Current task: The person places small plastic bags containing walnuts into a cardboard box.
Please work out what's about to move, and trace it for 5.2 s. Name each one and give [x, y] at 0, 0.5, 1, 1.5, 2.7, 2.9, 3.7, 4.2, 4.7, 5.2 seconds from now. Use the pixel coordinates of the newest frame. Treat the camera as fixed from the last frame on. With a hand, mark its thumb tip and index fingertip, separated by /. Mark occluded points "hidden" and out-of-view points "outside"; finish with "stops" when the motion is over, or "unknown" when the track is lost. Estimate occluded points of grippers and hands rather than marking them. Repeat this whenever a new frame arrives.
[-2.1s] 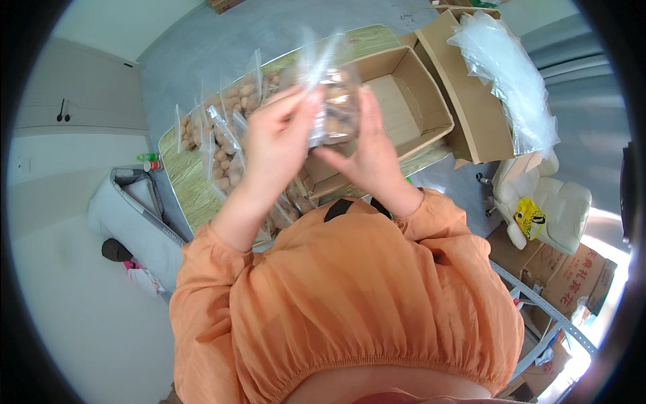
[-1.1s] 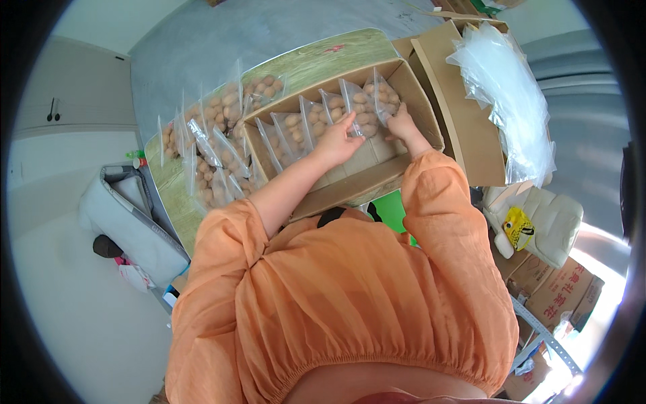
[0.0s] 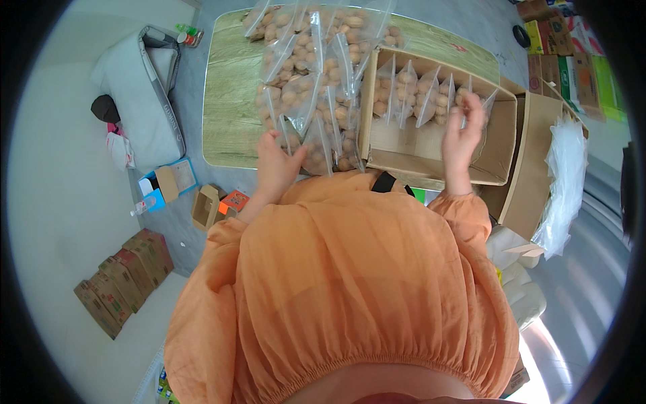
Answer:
clear bag of walnuts: [291, 141] [284, 150] [284, 152] [303, 143] [407, 141] [401, 140] [407, 142] stops
clear bag of walnuts: [318, 149] [313, 151] [391, 142] [388, 130] stops
clear bag of walnuts: [336, 113] [336, 113] [336, 113] [336, 113] [336, 113] [336, 113] [334, 114] [461, 145] [433, 143] [423, 144]
left hand: [299, 146]/[277, 131] [273, 151]/[266, 143] [264, 148]/[264, 135] [283, 136]/[285, 123] [397, 142]/[396, 137] [381, 157]/[382, 151] [342, 144]/[337, 144] [342, 148]/[347, 141] [342, 146]/[345, 138] [351, 81]/[334, 78]
right hand: [452, 113]/[458, 97] [324, 163]/[315, 138] [428, 163]/[432, 121] [395, 137]/[393, 131] [408, 125]/[408, 131] [403, 128]/[405, 128] [336, 121]/[347, 128] [488, 156]/[468, 146] [441, 134]/[436, 138] [422, 125]/[420, 134]

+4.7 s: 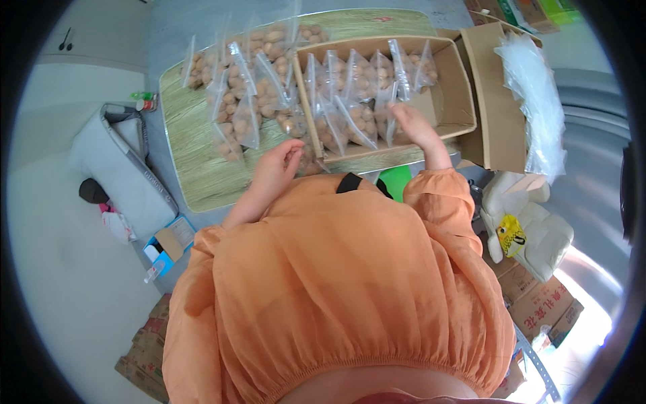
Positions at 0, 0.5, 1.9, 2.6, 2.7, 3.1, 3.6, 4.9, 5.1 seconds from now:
clear bag of walnuts: [271, 88] [269, 75] [414, 106] [405, 110] [404, 111] [398, 113] stops
clear bag of walnuts: [226, 143] [226, 143] [226, 143] [226, 143] [226, 143] [225, 139] [225, 134] [453, 116] [428, 116]
clear bag of walnuts: [246, 123] [246, 123] [246, 123] [246, 123] [246, 123] [246, 123] [246, 123] [481, 95] [452, 110]
left hand: [300, 153]/[301, 145] [288, 92]/[273, 94] [300, 138]/[303, 128] [305, 139]/[309, 127] [300, 142]/[302, 130] [244, 140]/[238, 126] [260, 128]/[245, 127] [448, 113]/[456, 83] [420, 121]/[416, 95]
right hand: [392, 106]/[392, 112] [372, 105]/[376, 115] [419, 103]/[416, 111] unknown

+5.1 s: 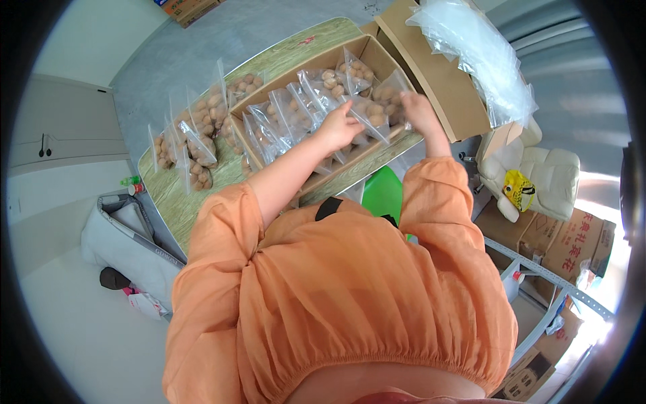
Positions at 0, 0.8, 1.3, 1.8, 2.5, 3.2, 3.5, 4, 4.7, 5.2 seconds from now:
clear bag of walnuts: [278, 198] [278, 198] [281, 191] [279, 186] [270, 208] [240, 195] [240, 185] [209, 154] [264, 119] [269, 124]
clear bag of walnuts: [253, 168] [253, 168] [253, 168] [253, 168] [256, 170] [247, 174] [244, 163] [264, 123] [320, 91] [318, 95]
left hand: [362, 127]/[352, 103] [255, 208]/[251, 205] [317, 187]/[299, 182] [286, 196]/[285, 191] [266, 213]/[270, 214] [239, 196]/[249, 196] [241, 190]/[246, 185] [192, 173]/[209, 152] [260, 140]/[257, 117] [258, 147]/[253, 130]
right hand: [400, 90]/[397, 95] [319, 119]/[317, 114] [256, 179]/[252, 172] [262, 157]/[250, 140] [261, 156]/[256, 155] [259, 181]/[248, 177] [251, 186]/[246, 180] [289, 104]/[280, 93] [301, 113]/[304, 83] [293, 137]/[286, 100]

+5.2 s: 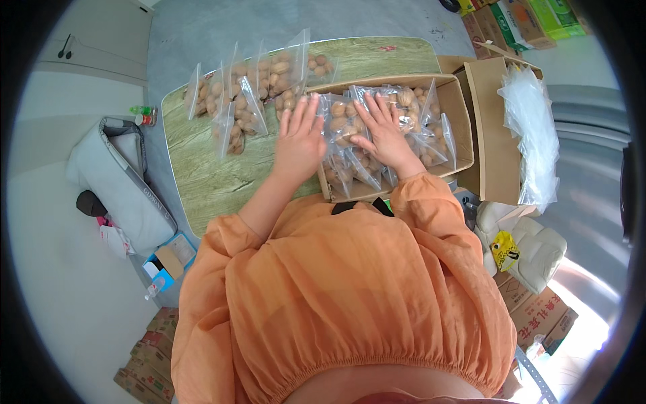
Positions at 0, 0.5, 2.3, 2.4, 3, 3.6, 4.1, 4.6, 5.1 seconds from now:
clear bag of walnuts: [392, 109] [390, 106] [367, 104] stops
clear bag of walnuts: [229, 134] [229, 134] [399, 105] [399, 104] [407, 111] [390, 97] stops
clear bag of walnuts: [248, 110] [248, 110] [440, 102] [441, 103] [433, 100] [435, 106] stops
clear bag of walnuts: [197, 96] [197, 96] [197, 96] [197, 96] [197, 96] [201, 90] [210, 99] [223, 129] [376, 144]
clear bag of walnuts: [217, 91] [217, 91] [217, 91] [217, 91] [217, 91] [217, 91] [238, 76] [234, 79] [460, 128]
left hand: [319, 136]/[320, 117] [338, 130]/[332, 113] [401, 127]/[401, 98] [400, 128]/[401, 100] [389, 131]/[401, 107] [229, 95]/[208, 84] [225, 112]/[224, 112] [198, 119]/[197, 122] [326, 130]/[336, 124]
right hand: [353, 138]/[361, 100] [355, 121]/[360, 92] [435, 109]/[435, 99] [435, 107]/[439, 97] [420, 98]/[429, 78] [340, 95]/[342, 74] [225, 80]/[248, 75] [245, 65]/[250, 73] [492, 134]/[484, 139]

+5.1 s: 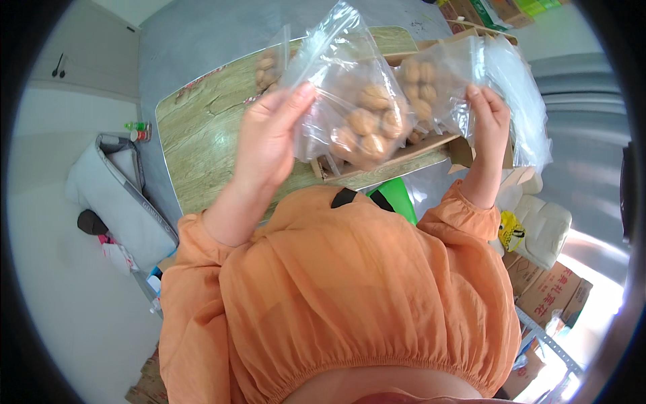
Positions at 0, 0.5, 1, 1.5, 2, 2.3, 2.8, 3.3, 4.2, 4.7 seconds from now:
clear bag of walnuts: [355, 106] [339, 134] [346, 131] [345, 125] [340, 130] [344, 133] [349, 140] stops
clear bag of walnuts: [436, 89] [404, 120] [396, 121] [424, 117] [428, 120] [428, 121] [438, 120] stops
clear bag of walnuts: [268, 69] [268, 69] [268, 69] [268, 69] [268, 69] [268, 69] [273, 59] [266, 71] [375, 122] [407, 88]
clear bag of walnuts: [274, 104] [274, 104] [274, 104] [274, 104] [274, 104] [274, 104] [268, 105] [263, 105] [333, 86] [338, 78]
left hand: [305, 93]/[314, 90] [313, 160]/[309, 159] [336, 145]/[331, 135] [342, 152]/[329, 133] [357, 164]/[367, 134] [364, 165]/[370, 132] [292, 69]/[273, 59] [242, 81]/[241, 85] [326, 119]/[330, 131] [313, 88]/[300, 71]
right hand: [467, 87]/[461, 95] [399, 131]/[401, 123] [429, 116]/[425, 94] [390, 137]/[394, 110] [377, 156]/[374, 127] [383, 144]/[390, 111] [382, 90]/[384, 76] [367, 95]/[367, 83] [407, 110]/[406, 102] [439, 84]/[437, 80]

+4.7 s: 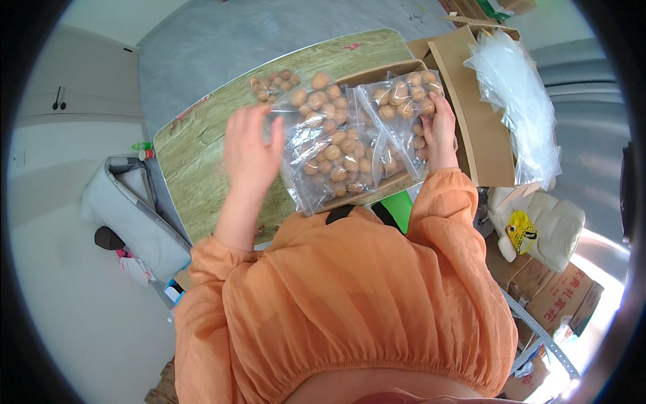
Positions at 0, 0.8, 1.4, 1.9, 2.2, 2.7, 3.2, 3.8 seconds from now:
clear bag of walnuts: [311, 109] [323, 115] [313, 119] stops
clear bag of walnuts: [275, 85] [275, 85] [275, 85] [275, 95] [251, 65] [368, 118] [366, 116] [360, 121]
open cardboard box: [365, 136] [365, 136] [365, 136] [365, 136] [365, 136] [365, 136] [365, 136] [353, 126]
left hand: [285, 125]/[269, 108] [347, 133]/[341, 95] [272, 86]/[260, 83] [255, 99]/[257, 98] [219, 82]/[225, 63] [356, 112]/[354, 81] [360, 143]/[358, 107] [277, 171]/[294, 173]
right hand: [433, 94]/[431, 90] [371, 110]/[379, 80] [374, 122]/[381, 91] [393, 112]/[396, 93] [397, 103]/[398, 87] [383, 156]/[393, 132] [396, 159]/[418, 139] [441, 141]/[432, 139]

